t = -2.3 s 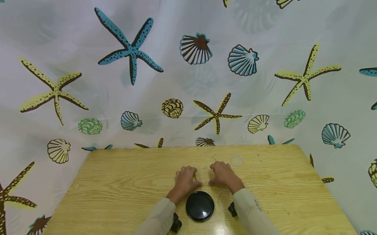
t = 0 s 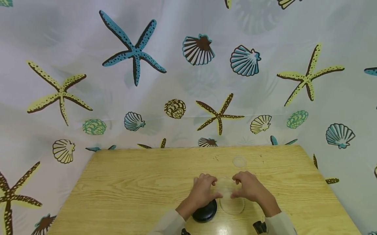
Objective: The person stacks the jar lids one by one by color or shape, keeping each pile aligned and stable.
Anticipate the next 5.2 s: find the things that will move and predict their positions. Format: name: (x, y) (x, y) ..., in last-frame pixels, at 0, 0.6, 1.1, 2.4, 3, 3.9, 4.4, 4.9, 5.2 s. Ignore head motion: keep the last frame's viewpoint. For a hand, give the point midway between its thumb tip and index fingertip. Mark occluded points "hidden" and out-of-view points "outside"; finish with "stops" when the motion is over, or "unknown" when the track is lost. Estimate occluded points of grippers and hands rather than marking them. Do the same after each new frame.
medium clear plastic lid: (226, 188) (230, 194) (232, 199) (232, 201) stops
left hand: (208, 180) (212, 186) (214, 192) (213, 194) (213, 189) (218, 175) (219, 165) (216, 160) (216, 158)
right hand: (217, 181) (222, 187) (223, 191) (223, 194) (225, 189) (229, 172) (230, 162) stops

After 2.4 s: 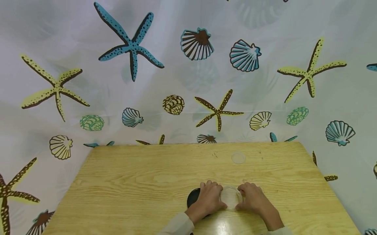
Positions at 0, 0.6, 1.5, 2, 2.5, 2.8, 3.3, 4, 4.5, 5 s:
left hand: (212, 191) (212, 186) (217, 172) (217, 162) (214, 157) (215, 155) (216, 155) (220, 155) stops
right hand: (221, 191) (223, 186) (227, 169) (229, 159) (230, 157) (229, 156) (227, 154) (226, 157) (226, 158) (226, 155)

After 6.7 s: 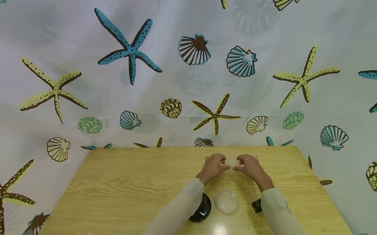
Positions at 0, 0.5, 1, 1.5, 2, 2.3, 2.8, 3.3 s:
small clear plastic lid: (232, 163) (231, 164) (229, 170) (228, 178) (227, 185) (228, 190) (228, 196) (228, 199)
left hand: (215, 159) (214, 160) (212, 165) (211, 172) (210, 179) (211, 184) (210, 190) (210, 192)
right hand: (221, 159) (220, 161) (218, 166) (217, 173) (216, 180) (216, 184) (216, 189) (216, 193)

